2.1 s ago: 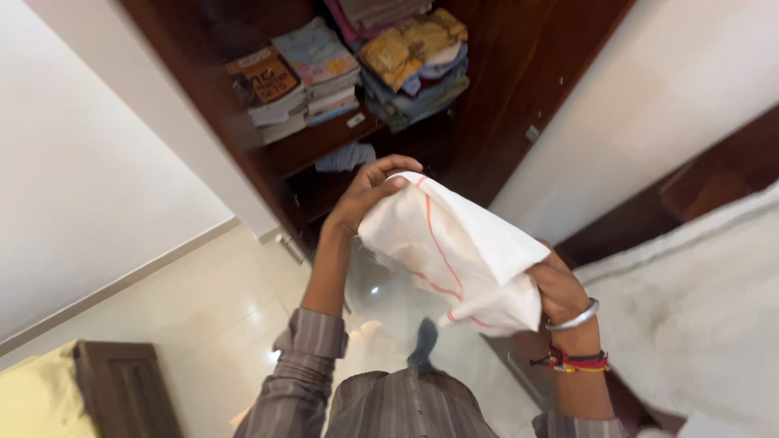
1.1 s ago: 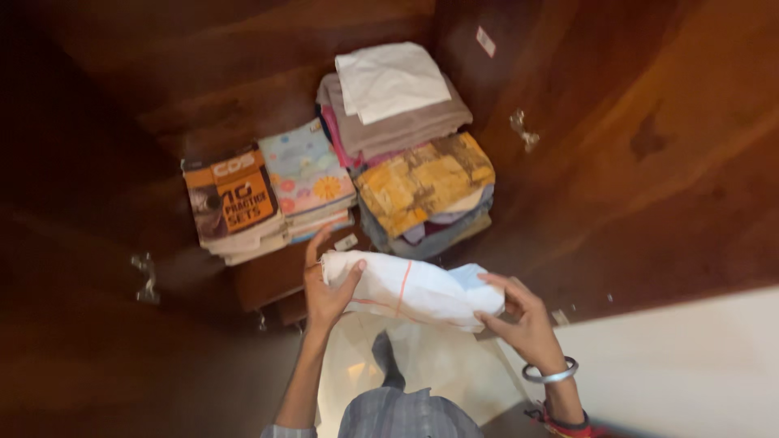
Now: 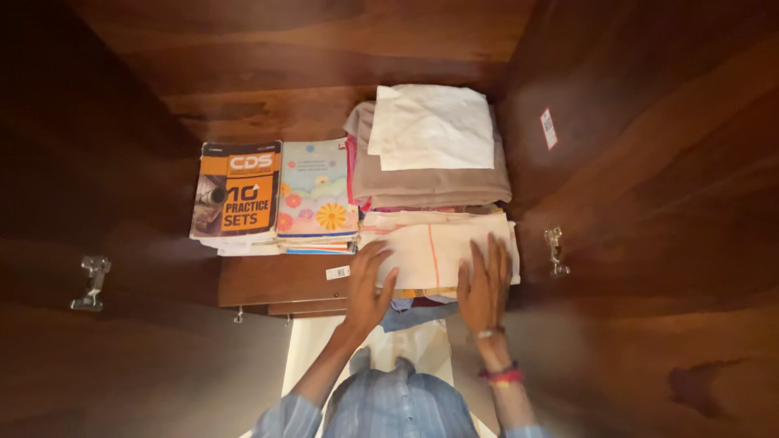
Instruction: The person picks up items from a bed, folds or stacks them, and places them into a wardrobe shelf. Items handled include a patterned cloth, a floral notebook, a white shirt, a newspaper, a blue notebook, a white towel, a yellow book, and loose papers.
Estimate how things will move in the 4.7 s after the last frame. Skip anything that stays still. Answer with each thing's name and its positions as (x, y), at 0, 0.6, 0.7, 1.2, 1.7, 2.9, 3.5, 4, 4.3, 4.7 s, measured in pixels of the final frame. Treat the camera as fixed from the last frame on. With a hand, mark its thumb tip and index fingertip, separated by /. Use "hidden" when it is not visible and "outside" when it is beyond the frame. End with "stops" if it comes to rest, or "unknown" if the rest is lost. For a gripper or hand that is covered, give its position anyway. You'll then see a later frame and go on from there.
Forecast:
white cloth with orange stripes: (438, 252) (431, 256) (429, 251) (409, 240) stops
left hand: (396, 273)/(388, 252) (376, 251)/(360, 237) (346, 259)/(321, 243) outside outside outside outside outside outside outside
right hand: (463, 264)/(473, 243) (462, 240)/(480, 219) (454, 234)/(476, 209) (156, 385)/(135, 353) outside outside outside outside outside outside

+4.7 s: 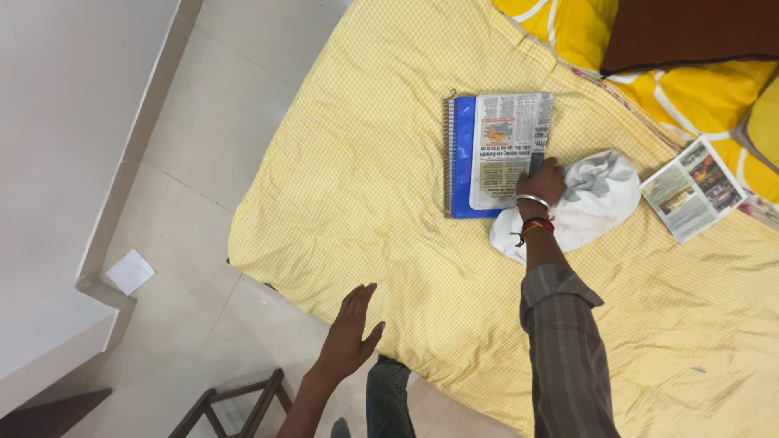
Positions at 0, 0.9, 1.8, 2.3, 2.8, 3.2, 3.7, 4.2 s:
folded newspaper: (509, 148) outside outside outside outside outside outside outside
left hand: (383, 324)/(372, 284) outside/(407, 415) outside outside outside outside outside outside
right hand: (521, 172)/(547, 164) outside outside outside outside outside outside outside

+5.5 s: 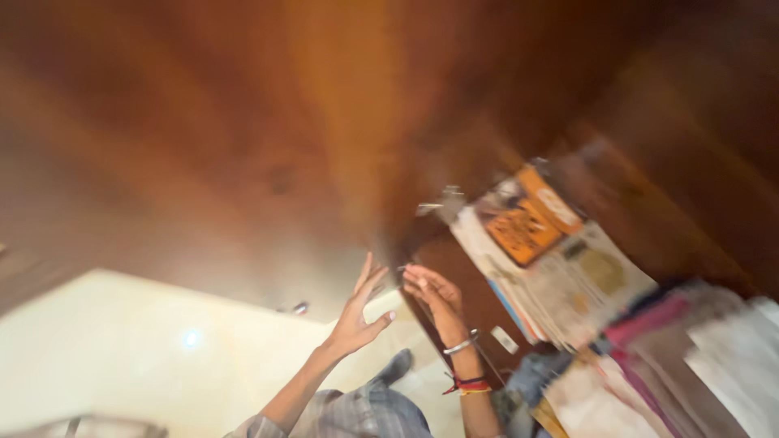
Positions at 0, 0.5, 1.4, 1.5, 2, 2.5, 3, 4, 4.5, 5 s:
blue spiral notebook: (17, 134) (17, 134) (17, 134) (17, 134) (17, 134) (17, 134) (17, 134) (7, 119) (25, 118) (6, 135)
left hand: (391, 313)/(385, 267) (111, 377)/(82, 338) outside outside outside outside outside outside outside outside
right hand: (423, 280)/(412, 269) (175, 332)/(169, 296) outside outside outside outside outside outside outside outside

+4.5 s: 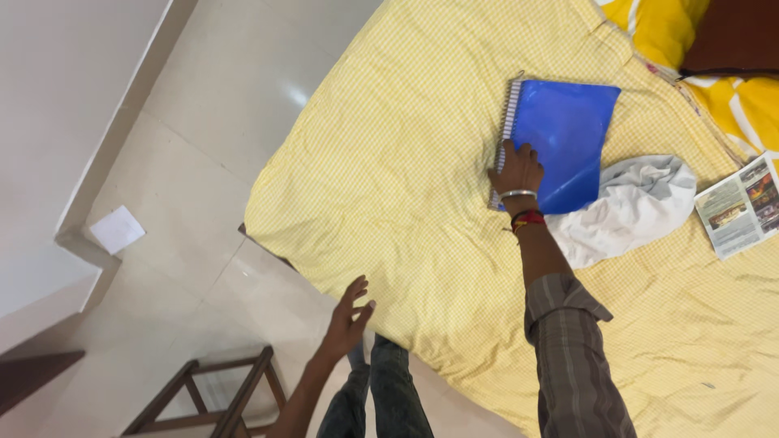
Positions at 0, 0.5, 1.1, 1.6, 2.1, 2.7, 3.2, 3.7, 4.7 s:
blue spiral notebook: (556, 144) (532, 234) outside outside outside outside outside outside outside
left hand: (372, 299)/(361, 272) (412, 329)/(408, 296) outside outside outside outside outside outside outside
right hand: (491, 164)/(506, 140) (529, 244)/(534, 241) outside outside outside outside outside outside outside

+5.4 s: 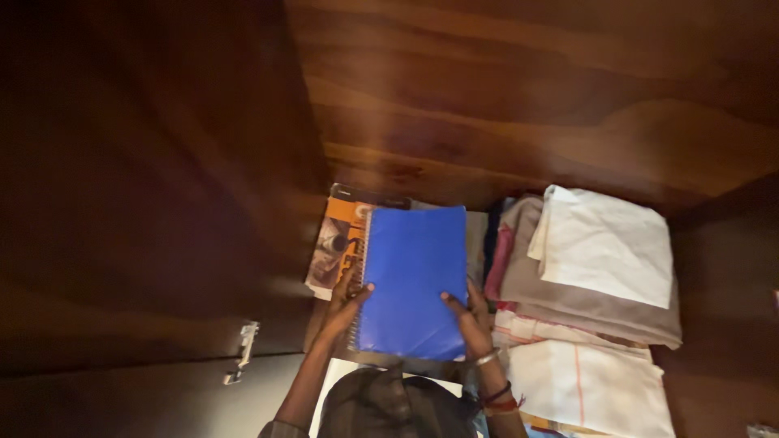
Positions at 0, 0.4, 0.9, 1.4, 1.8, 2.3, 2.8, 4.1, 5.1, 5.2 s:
blue spiral notebook: (411, 282) (426, 273) (449, 266) (459, 256) (454, 258) (446, 249) (446, 249) hidden hidden hidden
left hand: (374, 285)/(364, 262) (387, 275)/(375, 250) (418, 262)/(401, 236) (425, 252)/(407, 231) (424, 260)/(408, 232) (374, 350)/(340, 320) outside outside unknown
right hand: (444, 293)/(450, 271) (454, 289)/(456, 275) (478, 296)/(496, 272) (457, 301)/(483, 272) (456, 301)/(469, 277) (413, 329)/(424, 293) outside outside outside outside

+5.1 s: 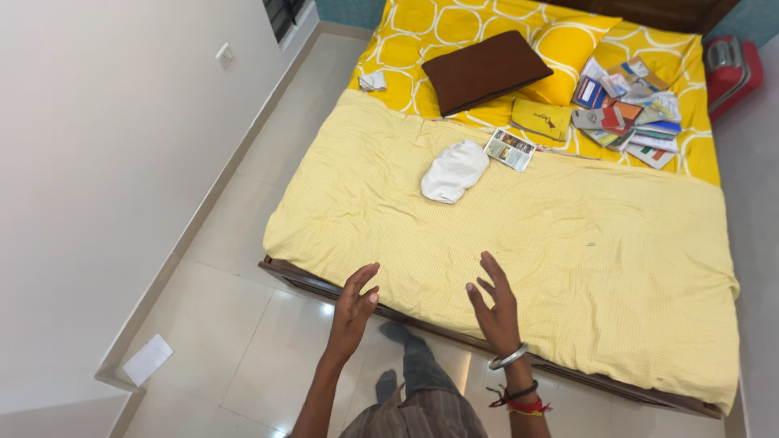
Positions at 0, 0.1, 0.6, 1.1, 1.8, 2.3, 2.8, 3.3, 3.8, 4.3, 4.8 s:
white shirt: (455, 172) (455, 172) (455, 172) (455, 172) (398, 174) (395, 193) (442, 172) (477, 164) (477, 172) (474, 154) (478, 134)
left hand: (375, 294)/(373, 266) (375, 273)/(371, 248) (399, 212)/(390, 199) (398, 208)/(391, 197) (411, 152)/(378, 116) (406, 98)/(410, 97) (391, 106)/(399, 90) (407, 80)/(405, 75) (402, 86)/(413, 77) (403, 68)/(420, 40) (418, 77)/(426, 43)
right hand: (468, 285)/(485, 254) (465, 259)/(479, 229) (430, 201)/(433, 186) (419, 173)/(418, 173) (429, 138)/(424, 117) (427, 121)/(440, 80) (497, 99)/(501, 84) (521, 113)/(530, 98) (546, 107)/(555, 103) (557, 126)/(553, 104) (537, 104)/(552, 79)

